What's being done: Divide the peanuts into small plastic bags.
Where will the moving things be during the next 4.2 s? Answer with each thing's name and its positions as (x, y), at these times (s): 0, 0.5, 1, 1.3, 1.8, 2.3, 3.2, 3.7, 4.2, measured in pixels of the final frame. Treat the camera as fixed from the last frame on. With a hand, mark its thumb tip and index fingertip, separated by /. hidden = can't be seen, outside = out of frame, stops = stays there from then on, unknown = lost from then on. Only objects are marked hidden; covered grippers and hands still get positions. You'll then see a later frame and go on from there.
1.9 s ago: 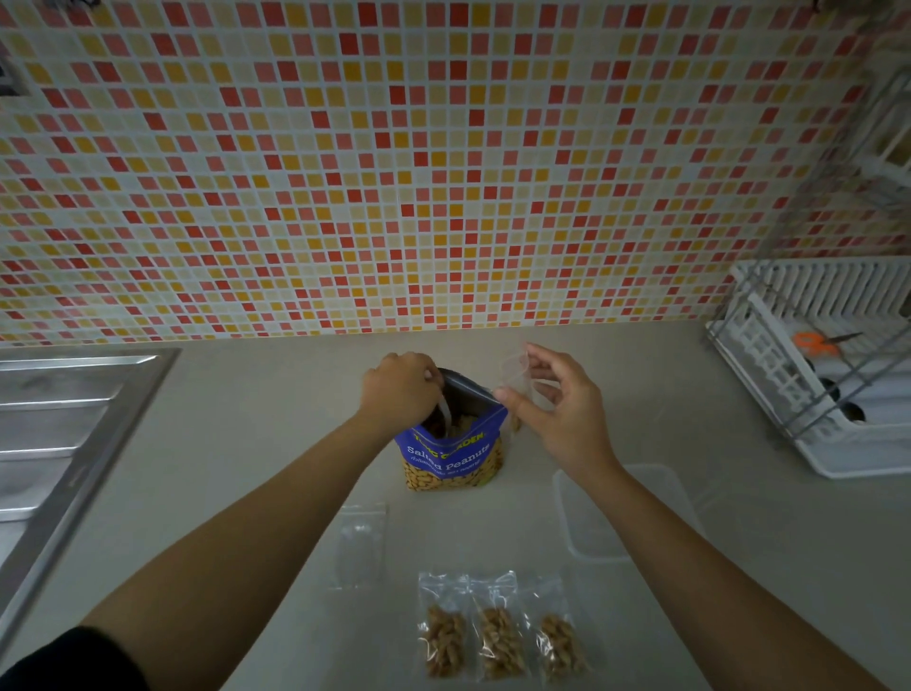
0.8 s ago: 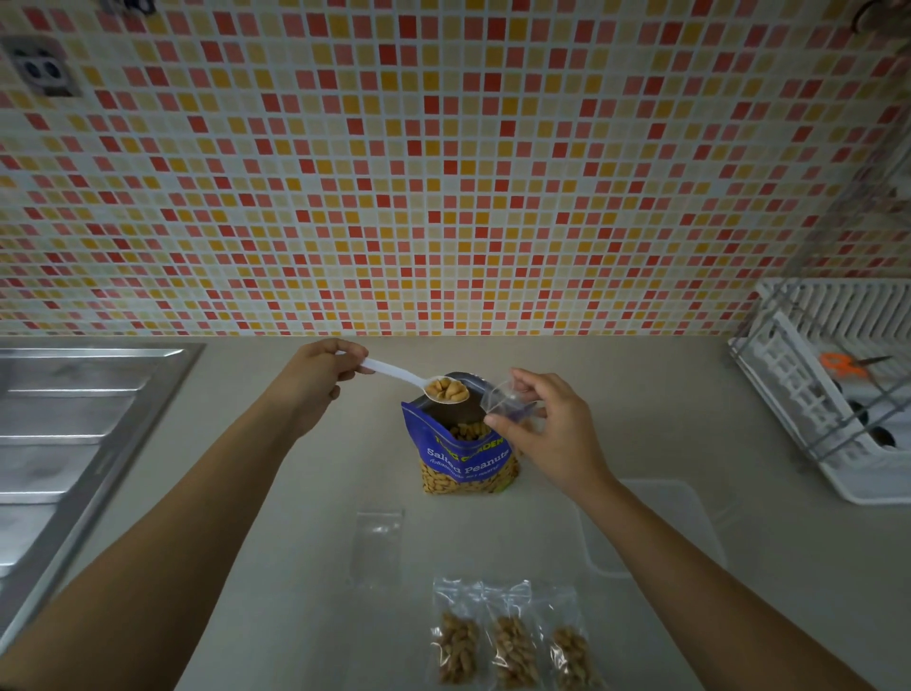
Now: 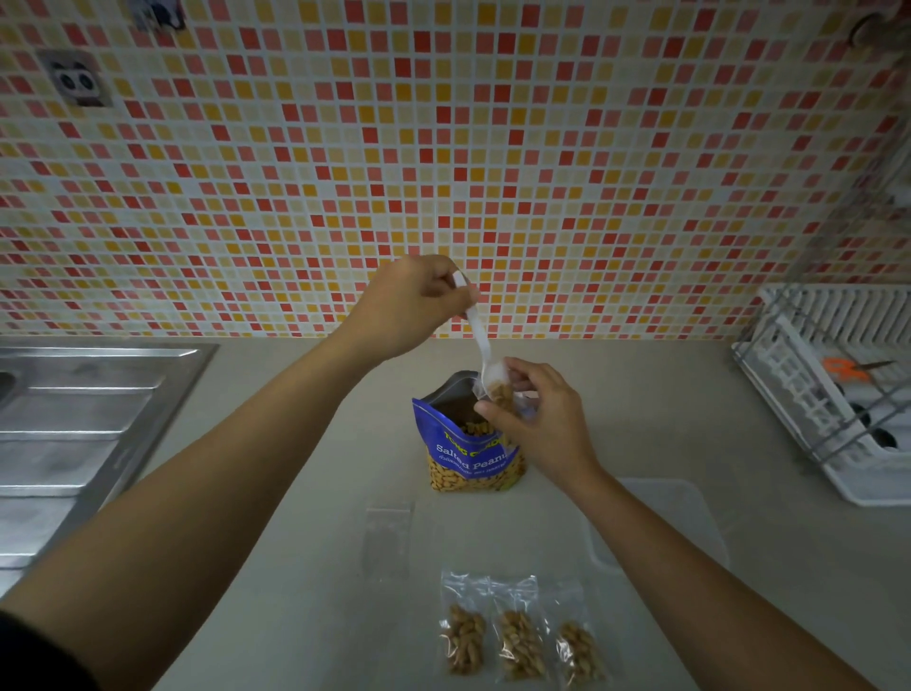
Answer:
white plastic spoon: (478, 331) (424, 348) (459, 397) stops
small clear zip bag: (507, 396) (514, 396) (520, 397) (512, 377) (506, 386) (415, 580) (408, 633) stops
small clear zip bag: (386, 540) (386, 540) (386, 540) (386, 540) (386, 540) (386, 540) (386, 540) (389, 541) (366, 520)
left hand: (476, 284)/(465, 299) (407, 308)/(410, 318) (444, 350)/(432, 334) (501, 414)/(488, 405) (473, 408)/(479, 419) (378, 619)/(386, 625) (377, 613)/(353, 647) (372, 532)/(354, 524) (339, 513)/(343, 516)
right hand: (479, 402)/(501, 360) (488, 395)/(517, 358) (499, 383)/(530, 351) (499, 347)/(530, 318) (507, 356)/(512, 335) (431, 548)/(438, 544) (430, 587)/(440, 569) (409, 567)/(422, 513) (403, 570)/(418, 515)

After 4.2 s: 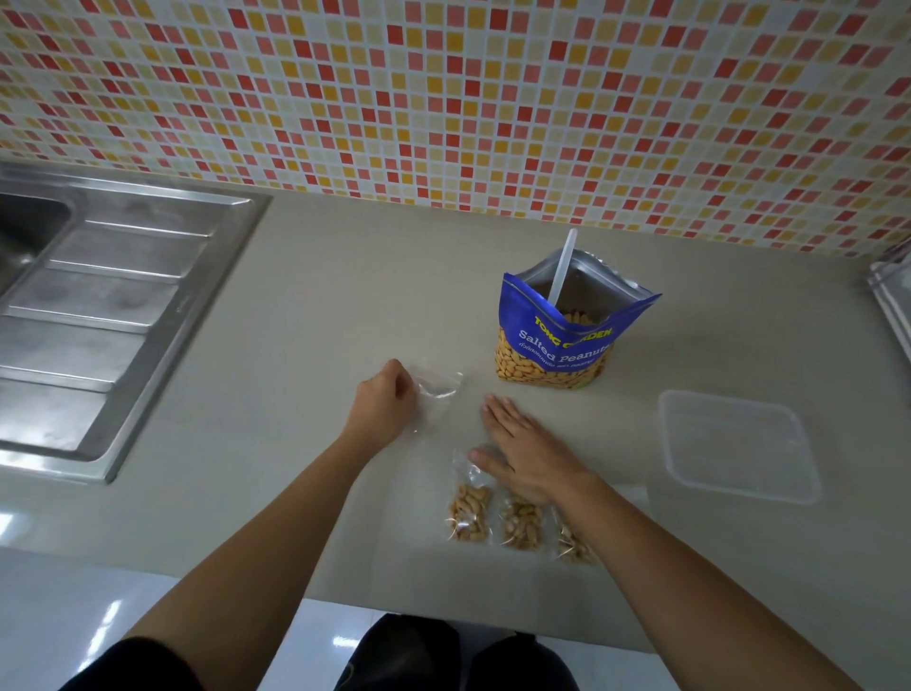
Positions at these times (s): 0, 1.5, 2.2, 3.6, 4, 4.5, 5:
white plastic spoon: (559, 276) (559, 276) (559, 276) (569, 274) (570, 284) (572, 295) (573, 277)
small clear zip bag: (431, 398) (590, 235) (614, 248) (696, 292) (684, 288) (699, 294) (685, 301)
left hand: (403, 387)/(407, 390) (585, 235)/(579, 226) (561, 224)/(574, 232) (582, 237)/(574, 229) (569, 289)/(568, 275) (565, 261)/(558, 266) (536, 243)/(549, 256)
right hand: (469, 450)/(482, 400) (606, 189)/(622, 184) (579, 275)/(602, 187) (646, 302)/(688, 228) (641, 296)/(676, 225) (652, 306)/(696, 231) (641, 316)/(678, 241)

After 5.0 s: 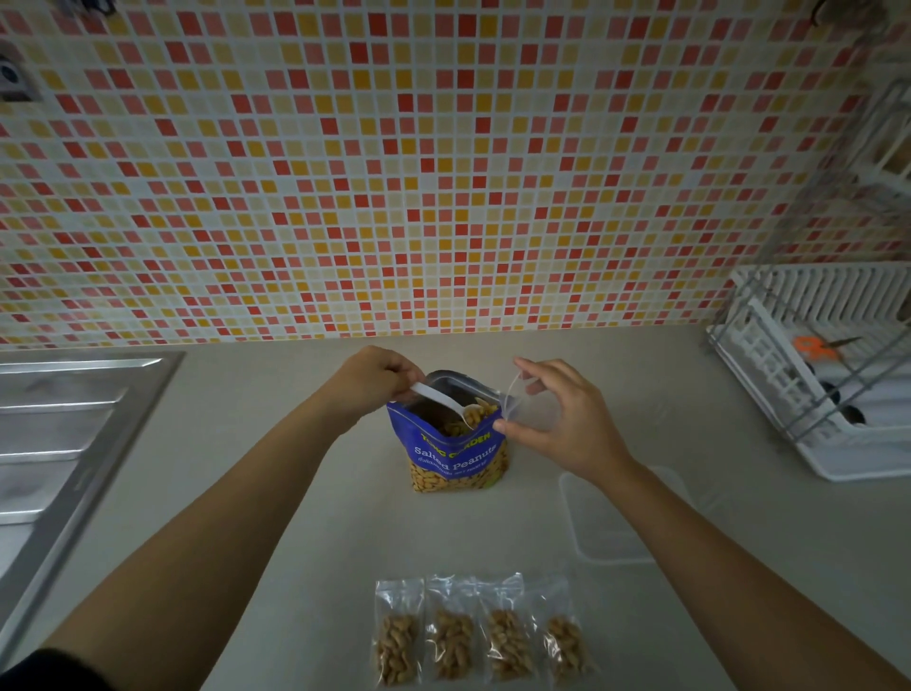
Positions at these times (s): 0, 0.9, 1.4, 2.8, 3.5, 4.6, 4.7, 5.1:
white plastic spoon: (440, 398) (393, 367) (421, 362) (420, 389) (449, 403) (413, 395) (405, 391) (401, 360)
small clear zip bag: (530, 403) (487, 407) (483, 403) (513, 385) (525, 391) (510, 409) (504, 410) (486, 411)
left hand: (408, 372)/(422, 381) (348, 341)/(362, 347) (384, 329)/(396, 335) (409, 345)/(411, 355) (434, 373)/(439, 383) (367, 371)/(380, 377) (360, 367)/(373, 372) (356, 327)/(368, 337)
right hand: (496, 422)/(514, 356) (460, 425)/(478, 366) (453, 417)/(474, 363) (481, 395)/(506, 336) (497, 400)/(516, 345) (486, 422)/(507, 369) (478, 423)/(501, 372) (459, 419)/(483, 367)

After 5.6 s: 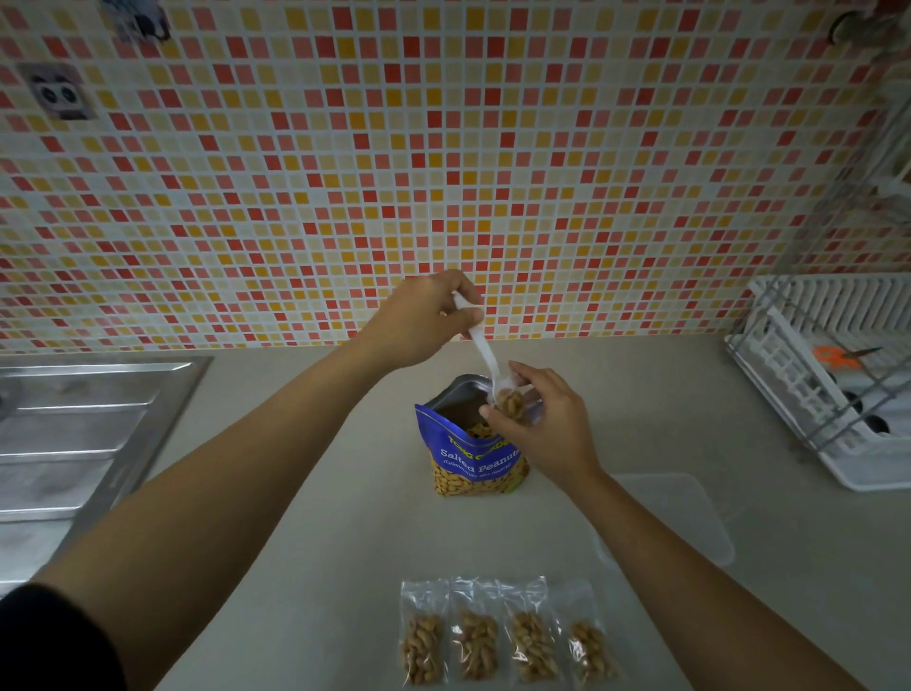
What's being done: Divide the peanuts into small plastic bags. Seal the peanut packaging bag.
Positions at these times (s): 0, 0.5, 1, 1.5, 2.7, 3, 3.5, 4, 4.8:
white plastic spoon: (483, 346) (442, 348) (435, 382) hidden (431, 399) (431, 399) (431, 406) (379, 383) (339, 504)
small clear zip bag: (514, 403) (526, 393) (530, 380) (502, 363) (372, 633) stops
left hand: (481, 304)/(479, 304) (435, 314)/(431, 321) (469, 372)/(466, 359) (471, 387)/(472, 389) (359, 625)/(349, 640) (349, 531)/(342, 540) (430, 381)/(427, 395) (334, 363)/(339, 368) (329, 537)/(331, 538)
right hand: (484, 406)/(508, 362) (499, 391)/(527, 353) (516, 354)/(544, 331) (494, 328)/(514, 309) (397, 579)/(402, 574) (444, 522)/(452, 546) (538, 399)/(539, 384) (532, 398)/(523, 401) (532, 398)/(522, 404)

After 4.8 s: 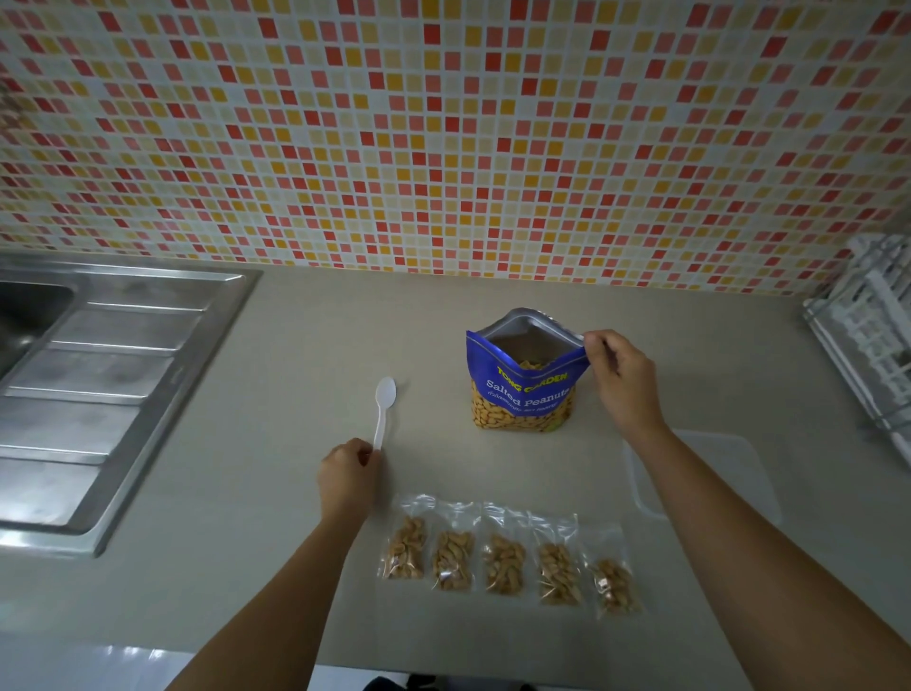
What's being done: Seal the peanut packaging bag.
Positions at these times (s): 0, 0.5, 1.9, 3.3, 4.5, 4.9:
blue salted peanuts pouch: (524, 378) (524, 378) (530, 385) (530, 381) (506, 258) (505, 247)
left hand: (370, 451)/(372, 453) (369, 445)/(359, 442) (570, 356)/(564, 342) (483, 345)/(468, 332) (486, 271)/(465, 262) (486, 263)/(463, 251)
right hand: (590, 337)/(577, 344) (591, 339)/(577, 344) (603, 363)/(600, 356) (600, 358)/(602, 349) (512, 287)/(537, 270) (509, 276)/(536, 258)

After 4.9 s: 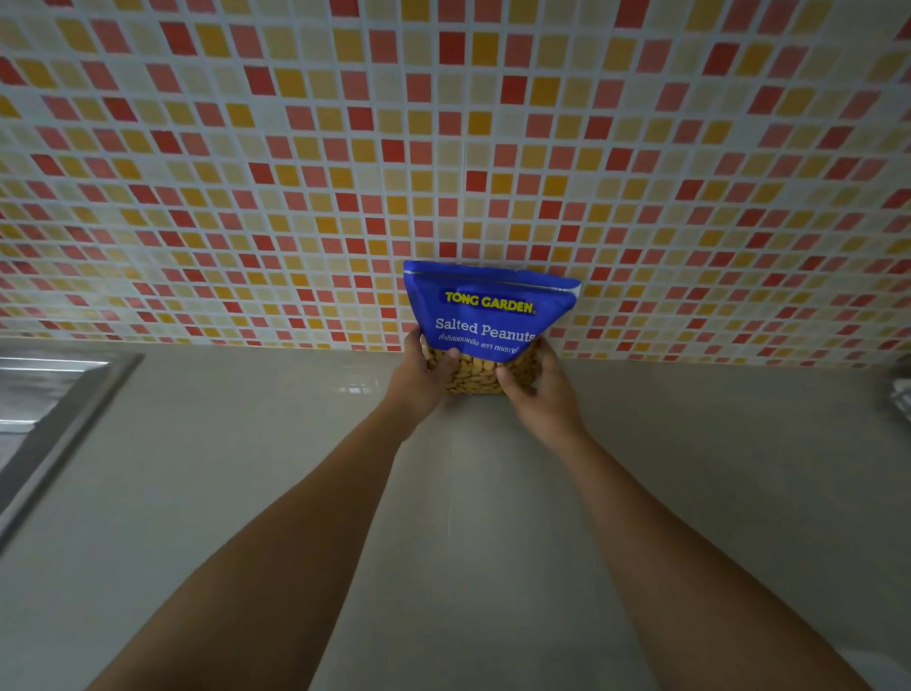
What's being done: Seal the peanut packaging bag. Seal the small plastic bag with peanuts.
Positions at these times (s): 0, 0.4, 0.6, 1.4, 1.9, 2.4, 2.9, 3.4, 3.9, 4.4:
left hand: (458, 348)/(426, 327) (452, 357)/(406, 342) (417, 412)/(387, 390) outside outside outside outside unknown
right hand: (492, 367)/(529, 334) (490, 371)/(526, 352) (482, 440)/(510, 410) outside outside outside outside unknown

